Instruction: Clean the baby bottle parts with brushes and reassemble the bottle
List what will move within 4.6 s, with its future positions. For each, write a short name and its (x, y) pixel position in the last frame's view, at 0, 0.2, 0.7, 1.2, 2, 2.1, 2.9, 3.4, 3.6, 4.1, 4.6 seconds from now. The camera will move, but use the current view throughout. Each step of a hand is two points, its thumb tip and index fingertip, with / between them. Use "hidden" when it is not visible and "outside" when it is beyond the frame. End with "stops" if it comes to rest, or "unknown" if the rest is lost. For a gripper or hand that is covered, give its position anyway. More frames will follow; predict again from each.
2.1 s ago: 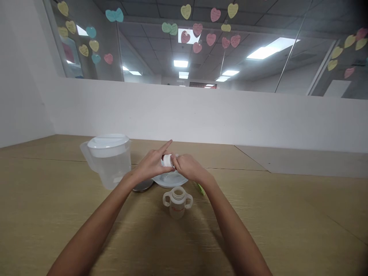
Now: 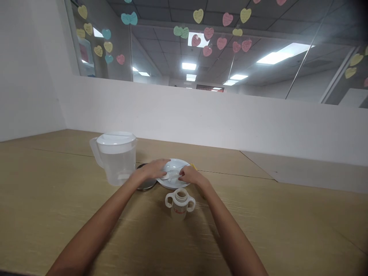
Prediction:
clear plastic pitcher with white lid: (118, 158) (118, 158) hidden hidden (142, 155) (142, 153) (144, 152) (157, 160) (160, 164) stops
left hand: (166, 172)/(171, 160) (143, 139)/(145, 129) unknown
right hand: (181, 180)/(180, 178) (178, 178)/(180, 175) (175, 203)/(171, 185) (174, 189)/(174, 173) (197, 167)/(198, 161) (200, 163)/(201, 162) (205, 183)/(205, 184) stops

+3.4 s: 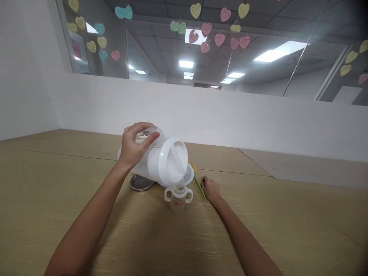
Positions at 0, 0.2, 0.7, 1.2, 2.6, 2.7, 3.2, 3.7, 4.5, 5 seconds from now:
clear plastic pitcher with white lid: (155, 159) (158, 164) (155, 164) (156, 166) (111, 158) (114, 159) (115, 158) stops
left hand: (158, 133)/(155, 130) (169, 141)/(165, 137) (173, 146)/(168, 140) (174, 148)/(169, 141) (77, 134)/(87, 142) (82, 135)/(90, 142) unknown

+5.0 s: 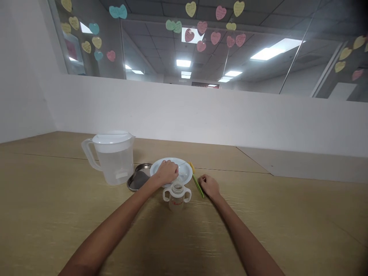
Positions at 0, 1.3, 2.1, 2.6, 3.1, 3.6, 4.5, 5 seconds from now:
yellow sponge brush with green handle: (196, 180) (182, 155) (181, 154) (180, 156) (181, 155) (182, 155) (184, 155) (187, 158)
left hand: (176, 171)/(176, 174) (170, 151)/(170, 152) (170, 153)/(172, 153) (165, 150)/(166, 151) (172, 152)/(173, 152) (166, 150)/(168, 147) (171, 152)/(175, 151) (170, 149)/(171, 146)
right hand: (201, 178)/(201, 182) (189, 164)/(187, 168) (188, 163)/(188, 168) (188, 165)/(188, 169) (190, 164)/(189, 168) (191, 165)/(190, 170) (193, 165)/(192, 171) (197, 167)/(196, 173)

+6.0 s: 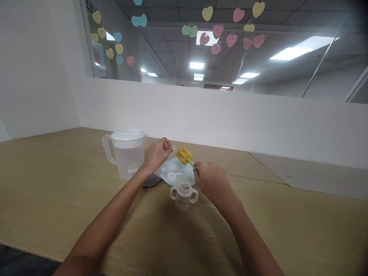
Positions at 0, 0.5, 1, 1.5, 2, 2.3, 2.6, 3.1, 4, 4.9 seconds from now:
yellow sponge brush with green handle: (189, 160) (192, 156) (192, 157) (192, 156) (192, 157) (193, 157) (191, 159) (189, 159) (184, 155) (179, 158)
clear silicone nipple: (174, 149) (151, 175) stops
clear bottle cap: hidden hidden hidden hidden hidden (180, 166) (176, 155) (177, 153) (174, 152) (166, 154)
left hand: (173, 150)/(171, 148) (154, 161)/(157, 160) (158, 164)/(158, 164) (178, 174)/(179, 169) (180, 176)/(181, 170) (180, 172)/(183, 163) (179, 161)/(179, 145) (178, 160)/(181, 134) (175, 142)/(176, 153) (172, 143)/(171, 159)
right hand: (199, 169)/(199, 176) (201, 166)/(201, 174) (201, 166)/(201, 173) (202, 166)/(201, 172) (202, 167)/(201, 172) (202, 166)/(202, 173) (202, 168)/(201, 174) (200, 169)/(200, 175) (198, 162)/(196, 165) (196, 163)/(190, 160)

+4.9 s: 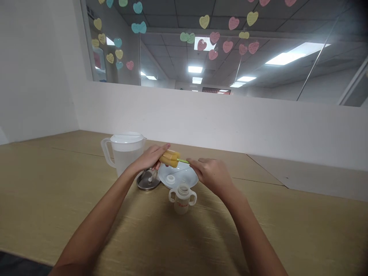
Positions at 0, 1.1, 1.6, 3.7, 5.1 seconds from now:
yellow sponge brush with green handle: (178, 160) (181, 156) (184, 150) (184, 150) (185, 156)
clear bottle cap: (165, 156) (166, 151) (156, 143) (153, 172) (153, 172)
small clear straw connector: hidden hidden hidden (183, 178) (172, 151)
left hand: (171, 145)/(170, 161) (172, 153)/(170, 151) (159, 141)/(159, 142) (181, 182)/(185, 179) (175, 148)/(165, 157)
right hand: (194, 165)/(189, 162) (193, 163)/(192, 161) (199, 158)/(196, 155) (197, 159)/(195, 158) (198, 162)/(197, 162)

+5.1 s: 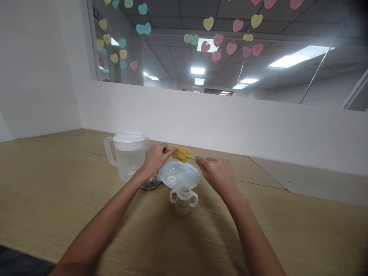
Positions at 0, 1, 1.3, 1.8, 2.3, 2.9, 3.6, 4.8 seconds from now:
yellow sponge brush with green handle: (187, 156) (190, 155) (190, 155) (189, 154) (189, 153) (188, 152) (191, 150) (190, 150)
left hand: (177, 148)/(167, 157) (177, 156)/(174, 155) (176, 156)/(177, 153) (173, 153)/(178, 152) (175, 154)/(178, 150) (175, 147)/(171, 157) (177, 146)/(172, 157) (144, 185)/(149, 174)

